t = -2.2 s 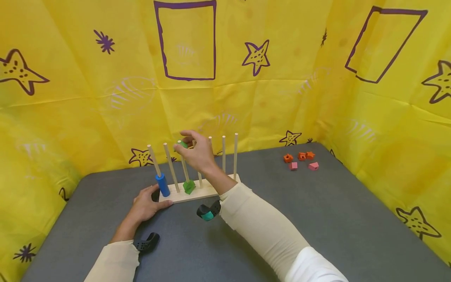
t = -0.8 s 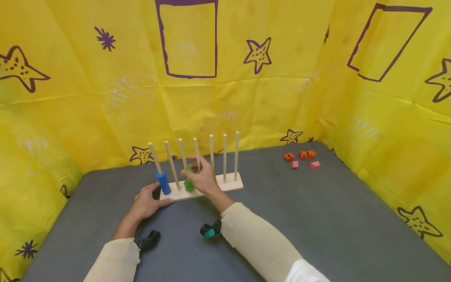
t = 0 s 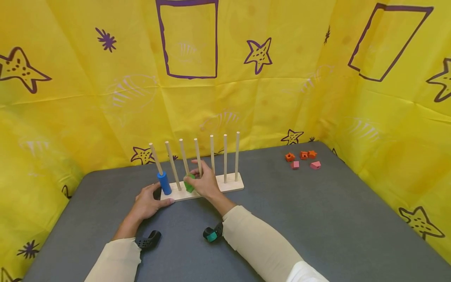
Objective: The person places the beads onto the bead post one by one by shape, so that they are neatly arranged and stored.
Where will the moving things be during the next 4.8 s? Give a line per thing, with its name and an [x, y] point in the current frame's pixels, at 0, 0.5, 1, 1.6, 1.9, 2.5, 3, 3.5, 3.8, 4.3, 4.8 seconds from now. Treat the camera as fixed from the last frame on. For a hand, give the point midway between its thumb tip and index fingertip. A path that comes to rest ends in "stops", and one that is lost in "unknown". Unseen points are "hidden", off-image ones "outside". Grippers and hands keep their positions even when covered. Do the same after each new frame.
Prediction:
right hand: [184, 171] [191, 168] [206, 162] [251, 148] [269, 145] [295, 139] [300, 149] [294, 159] stops

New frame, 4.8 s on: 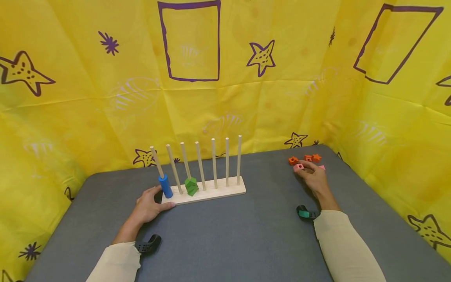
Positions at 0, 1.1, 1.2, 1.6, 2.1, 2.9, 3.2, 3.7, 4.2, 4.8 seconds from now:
pink triangular bead: [298, 168] [286, 143] [283, 139] [267, 130] [237, 125] [212, 135] [211, 138] [212, 143] [212, 153] [213, 162]
right hand: [297, 165] [286, 141] [283, 137] [265, 128] [235, 122] [208, 133] [208, 135] [211, 138] [209, 150] [210, 160]

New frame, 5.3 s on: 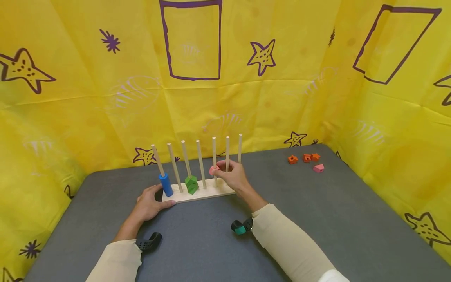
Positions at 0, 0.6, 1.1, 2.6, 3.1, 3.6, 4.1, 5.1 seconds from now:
pink triangular bead: [214, 170] [214, 181] [215, 184] stops
right hand: [211, 170] [212, 179] [213, 181] [276, 145] [313, 141] [323, 149] [321, 157] [317, 164]

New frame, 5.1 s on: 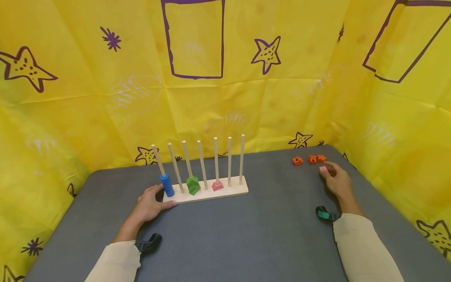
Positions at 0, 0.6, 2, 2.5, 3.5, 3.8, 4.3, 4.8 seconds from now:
pink triangular bead: [323, 170] [324, 166] [304, 139] [273, 132] [219, 130] [216, 132] [215, 142] [216, 153]
right hand: [323, 166] [321, 166] [300, 140] [269, 133] [213, 131] [210, 132] [211, 139] [213, 151]

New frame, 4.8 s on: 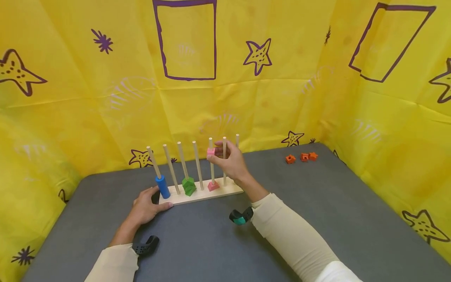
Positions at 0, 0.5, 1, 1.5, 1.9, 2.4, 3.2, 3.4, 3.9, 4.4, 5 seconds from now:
pink triangular bead: [211, 153] [211, 163] [212, 173] [212, 180] stops
right hand: [208, 151] [208, 164] [208, 173] [209, 178] [211, 178] [223, 168] [274, 142] [280, 142] [287, 148] [288, 156] [287, 156]

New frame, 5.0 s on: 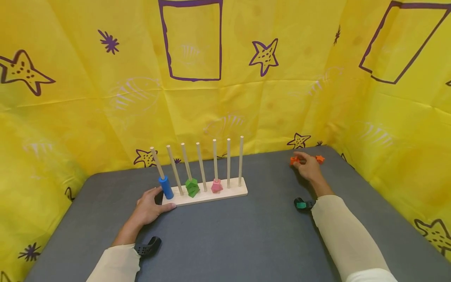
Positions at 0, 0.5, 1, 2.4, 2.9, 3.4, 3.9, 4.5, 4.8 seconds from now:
orange star bead: [294, 161] [292, 156] [287, 149] [247, 129] [241, 136] [241, 150] [242, 166] [241, 176] [240, 180]
right hand: [292, 158] [290, 155] [285, 145] [243, 127] [236, 134] [235, 151] [235, 167] [234, 177] [235, 180]

